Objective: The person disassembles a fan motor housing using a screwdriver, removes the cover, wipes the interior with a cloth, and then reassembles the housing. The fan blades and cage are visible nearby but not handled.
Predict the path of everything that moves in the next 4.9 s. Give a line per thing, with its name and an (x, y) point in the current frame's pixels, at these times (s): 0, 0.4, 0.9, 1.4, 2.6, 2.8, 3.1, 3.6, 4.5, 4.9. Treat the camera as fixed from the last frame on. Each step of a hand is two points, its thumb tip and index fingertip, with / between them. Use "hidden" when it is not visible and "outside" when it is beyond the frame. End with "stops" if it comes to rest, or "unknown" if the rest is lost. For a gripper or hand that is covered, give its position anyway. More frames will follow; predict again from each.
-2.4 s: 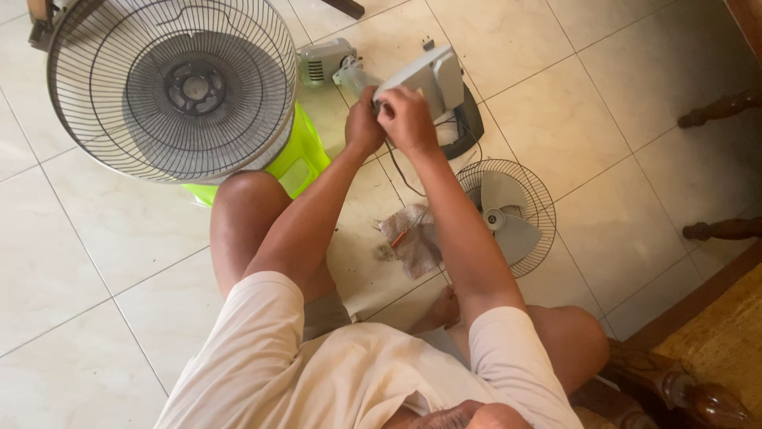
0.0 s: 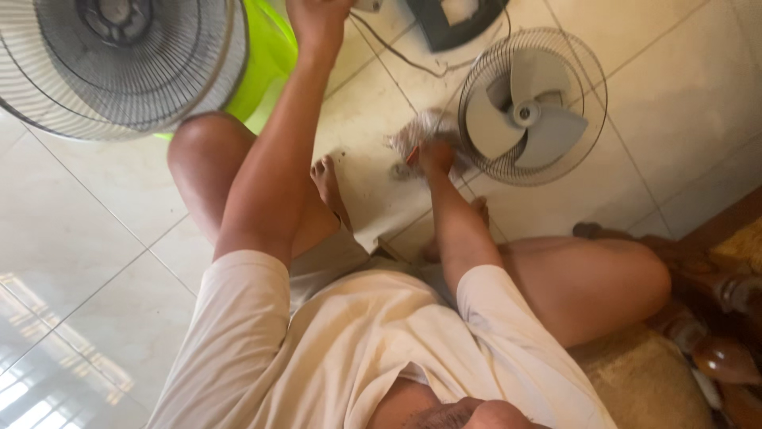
gray fan motor housing: (361, 4) outside outside outside outside outside stops
gray plastic housing cover: (369, 4) outside outside outside outside outside outside stops
long screwdriver with orange handle: (426, 141) (432, 129) (435, 131) (479, 190) (463, 81) (459, 82) (457, 85) stops
left hand: outside outside outside outside (371, 15)/outside stops
right hand: (418, 136)/(426, 146) (409, 142)/(405, 159) (441, 166)/(454, 172) (533, 208)/(528, 209) (520, 141)/(511, 121) (517, 144)/(508, 123) (510, 145)/(500, 125) stops

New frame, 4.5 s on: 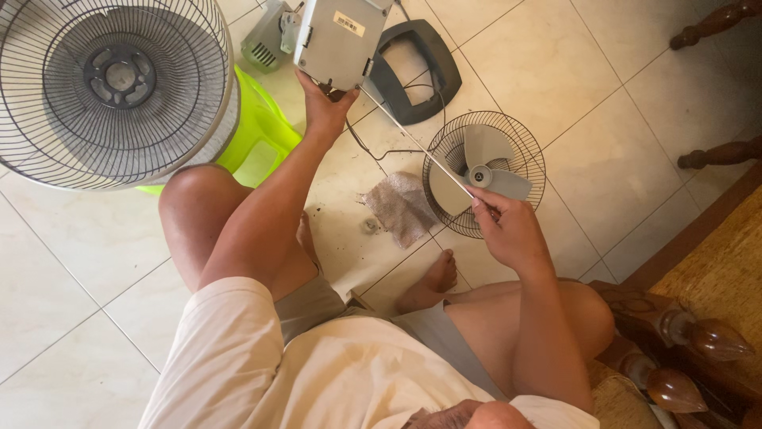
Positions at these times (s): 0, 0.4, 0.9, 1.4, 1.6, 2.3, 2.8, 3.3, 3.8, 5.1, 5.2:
gray fan motor housing: (319, 40) (321, 40) (323, 43) (332, 50) (332, 52) (343, 57) (336, 57) (321, 42) (331, 47) stops
gray plastic housing cover: (344, 36) (345, 35) (351, 38) (365, 48) (364, 49) (373, 60) (367, 59) (345, 39) (357, 43) stops
long screwdriver with orange handle: (426, 154) (427, 155) (430, 146) (431, 145) (432, 149) (421, 153) (411, 149) (422, 155) (420, 151) (428, 136) (426, 132)
left hand: (355, 93)/(301, 60) (354, 93)/(300, 61) (356, 96)/(307, 63) (357, 103)/(316, 65) (357, 104)/(318, 67) (349, 91)/(318, 66) (342, 89)/(312, 68) (342, 76)/(329, 78) (353, 84)/(354, 91) stops
right hand: (475, 201)/(465, 185) (474, 202)/(465, 186) (477, 186)/(472, 172) (479, 179)/(469, 172) (490, 187)/(471, 173) (461, 179)/(454, 175) (459, 191)/(450, 171) (471, 209)/(457, 180) (453, 185)/(452, 186) (476, 164)/(473, 152) (471, 156)/(470, 140)

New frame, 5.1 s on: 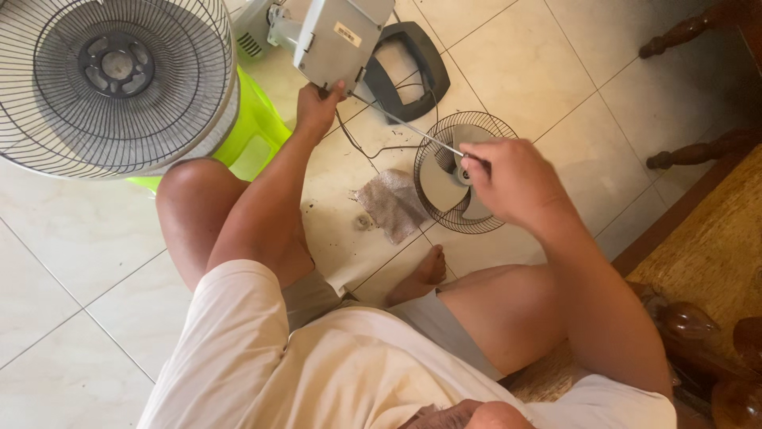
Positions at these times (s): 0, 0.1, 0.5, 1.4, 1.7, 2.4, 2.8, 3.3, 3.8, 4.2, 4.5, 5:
long screwdriver with orange handle: (420, 132) (419, 128) (406, 125) (413, 116) (409, 119) (405, 119) (407, 120) (405, 121) (398, 120) stops
right hand: (466, 160)/(462, 149) (462, 152)/(460, 137) (439, 149)/(457, 154) (463, 144)/(464, 136) (450, 147)/(454, 129) (444, 147)/(449, 128) (448, 145)/(459, 138) (452, 137)/(462, 150) (438, 140)/(449, 131) (439, 152)/(439, 134) (441, 151)/(446, 152) (442, 147)/(447, 142)

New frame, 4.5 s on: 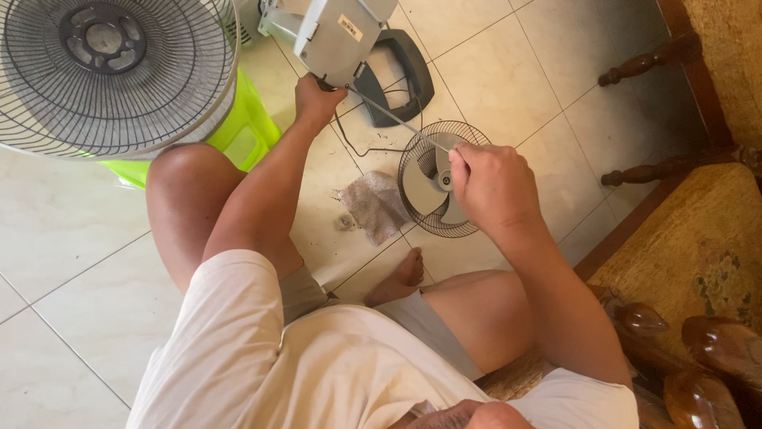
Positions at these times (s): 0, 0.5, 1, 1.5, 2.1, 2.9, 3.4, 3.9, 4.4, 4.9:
right hand: (452, 156)/(455, 158) (455, 153)/(458, 148) (458, 157)/(461, 149) (459, 157)/(460, 144) (461, 153)/(469, 150) (458, 151)/(473, 145) (460, 159)/(471, 152) (452, 157)/(472, 137) (461, 156)/(478, 147) (465, 155)/(477, 162)

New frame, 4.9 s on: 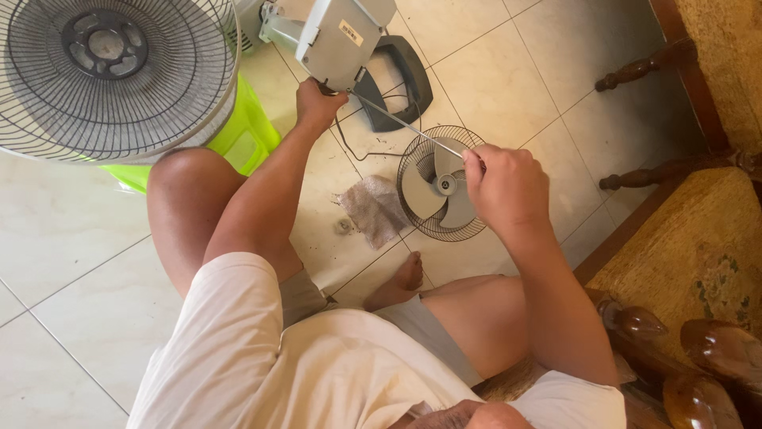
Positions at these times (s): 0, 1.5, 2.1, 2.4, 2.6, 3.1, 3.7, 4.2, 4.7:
gray fan motor housing: (318, 39) (318, 50) (323, 42) (327, 39) (329, 39) (329, 36) (329, 81) hidden hidden
gray plastic housing cover: (349, 37) (341, 55) (345, 46) (351, 42) (353, 42) (352, 39) (335, 82) hidden hidden
long screwdriver with orange handle: (416, 131) (375, 196) (371, 166) stops
right hand: (463, 157)/(476, 164) (385, 210)/(387, 213) (368, 131)/(368, 133) (356, 86)/(359, 105) (356, 84)/(358, 101) (359, 89)/(363, 91) (364, 177)/(366, 177) (348, 213)/(349, 211) (377, 153)/(377, 152)

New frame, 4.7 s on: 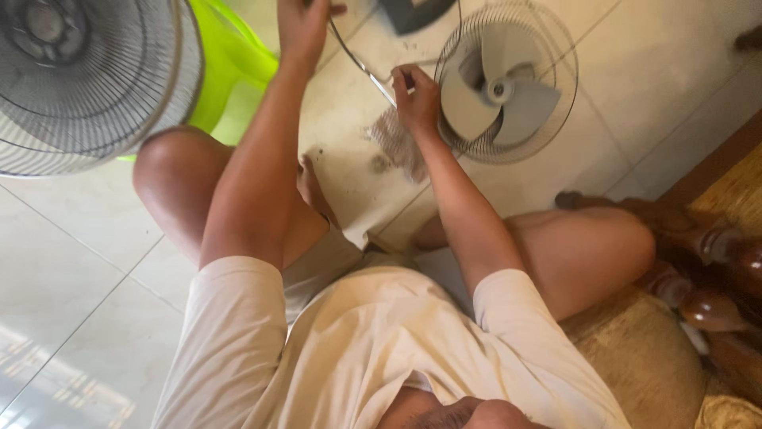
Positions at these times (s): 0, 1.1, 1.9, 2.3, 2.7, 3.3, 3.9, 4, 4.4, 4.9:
gray fan motor housing: hidden outside outside outside outside outside outside outside outside (318, 40)
gray plastic housing cover: hidden outside outside outside outside outside outside outside outside (468, 86)
left hand: outside (290, 22)/(361, 42) (286, 34)/(277, 40) (256, 15)/outside (272, 21)/outside (273, 23)/outside (274, 24)/outside (274, 26)/(261, 1) (262, 21)/(254, 5) (257, 8)/(261, 31)
right hand: (394, 75)/(394, 74) (322, 55)/(320, 21) (313, 58)/(305, 23) (323, 78)/(313, 38) (339, 85)/(312, 42) (332, 61)/(311, 32) outside outside (502, 52)/(494, 52) (479, 114)/(474, 113)

